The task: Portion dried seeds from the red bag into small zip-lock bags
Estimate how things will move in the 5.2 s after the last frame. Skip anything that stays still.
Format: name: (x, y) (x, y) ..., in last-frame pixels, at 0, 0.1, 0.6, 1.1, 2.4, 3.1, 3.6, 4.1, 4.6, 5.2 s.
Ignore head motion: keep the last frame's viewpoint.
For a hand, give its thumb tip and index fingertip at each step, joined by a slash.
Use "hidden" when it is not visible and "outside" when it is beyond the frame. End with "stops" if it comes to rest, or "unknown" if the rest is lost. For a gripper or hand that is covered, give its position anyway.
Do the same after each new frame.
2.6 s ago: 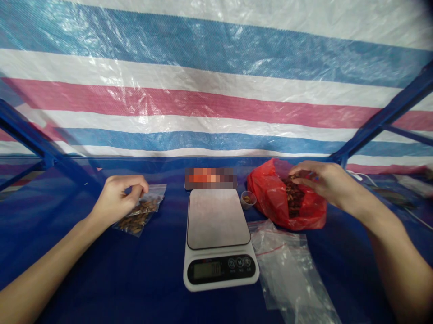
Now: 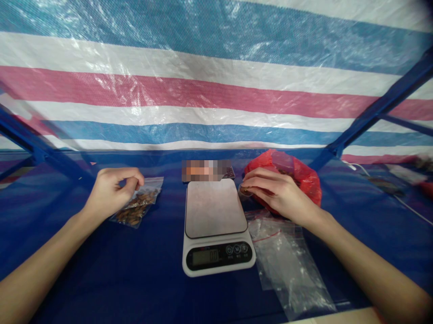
right hand: (250, 188)/(240, 190) (249, 190)/(241, 192) (249, 192)/(243, 194) (247, 189)/(243, 190) (250, 186)/(243, 185) (266, 169)/(260, 170) (274, 177)/(273, 173) (285, 172)/(278, 175) (268, 168)/(264, 170) (244, 186)/(245, 187)

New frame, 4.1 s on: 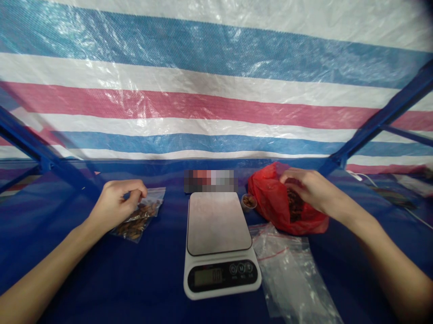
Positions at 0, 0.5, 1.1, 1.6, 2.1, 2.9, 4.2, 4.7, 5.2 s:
right hand: (289, 184)/(282, 187) (272, 182)/(267, 183) (248, 199)/(248, 200) (287, 192)/(284, 188) (290, 184)/(288, 190) (251, 200)/(247, 200) (255, 201)/(250, 204) (255, 191)/(243, 188) (240, 192)/(229, 174)

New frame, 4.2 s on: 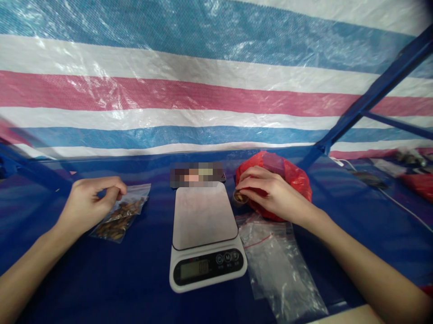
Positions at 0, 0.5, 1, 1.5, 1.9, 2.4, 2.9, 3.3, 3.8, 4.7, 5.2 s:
right hand: (241, 192)/(237, 195) (241, 182)/(230, 179) (226, 184)/(215, 166) (223, 181)/(212, 166) (221, 180)/(209, 166) (234, 183)/(222, 180) (234, 188)/(234, 195) (267, 167)/(269, 172) (256, 295)/(236, 278) (254, 211)/(245, 197) (239, 200)/(237, 167)

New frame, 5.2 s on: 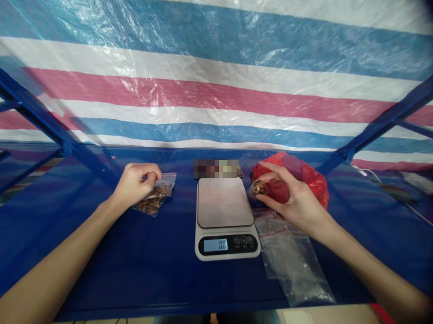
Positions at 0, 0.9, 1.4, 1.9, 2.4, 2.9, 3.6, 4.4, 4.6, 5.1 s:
small clear plastic cup: (259, 189) (232, 196) (232, 196) (232, 196) (232, 196) (232, 196) (232, 196) (233, 193) (234, 191) (210, 175)
small clear zip-lock bag: (281, 246) (281, 246) (285, 247) (290, 201) (222, 120) (223, 130) (210, 158) (199, 182) (200, 184) (196, 181)
left hand: (153, 174)/(158, 182) (158, 175)/(162, 185) (155, 175)/(161, 183) (247, 200)/(267, 160) (234, 137)/(239, 132) (222, 135)/(232, 136) (225, 143)/(230, 144) (202, 177)/(203, 176) (202, 178)/(205, 179) (200, 181)/(204, 178)
right hand: (258, 194)/(258, 164) (288, 248)/(274, 232) (283, 228)/(285, 236) (289, 165)/(286, 172) (233, 124)/(226, 128) (232, 137)/(225, 136) (226, 162)/(215, 161) (230, 209)/(229, 190) (229, 201)/(229, 189) (209, 187)/(209, 174)

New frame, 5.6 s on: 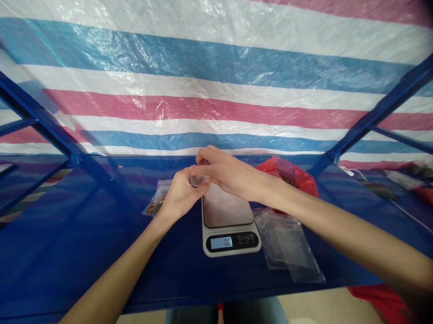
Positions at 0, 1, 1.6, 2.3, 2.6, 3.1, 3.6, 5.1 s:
small clear plastic cup: (202, 173) (253, 191) hidden hidden hidden hidden hidden (253, 194)
small clear zip-lock bag: (197, 182) (196, 185) (216, 192) (225, 193) (225, 192) (224, 197) (225, 201) (169, 182)
left hand: (210, 182)/(208, 177) (208, 168)/(196, 169) (216, 175)/(214, 183) (218, 179)/(214, 182) (215, 180)/(214, 186) (219, 183)/(219, 186) (224, 189)/(223, 192) (179, 167)/(172, 168)
right hand: (208, 173)/(198, 185) (255, 194)/(255, 193) (228, 177)/(230, 187) (238, 176)/(238, 184) (234, 176)/(235, 186) (234, 179)/(235, 190) (225, 190)/(228, 197) (279, 180)/(283, 179)

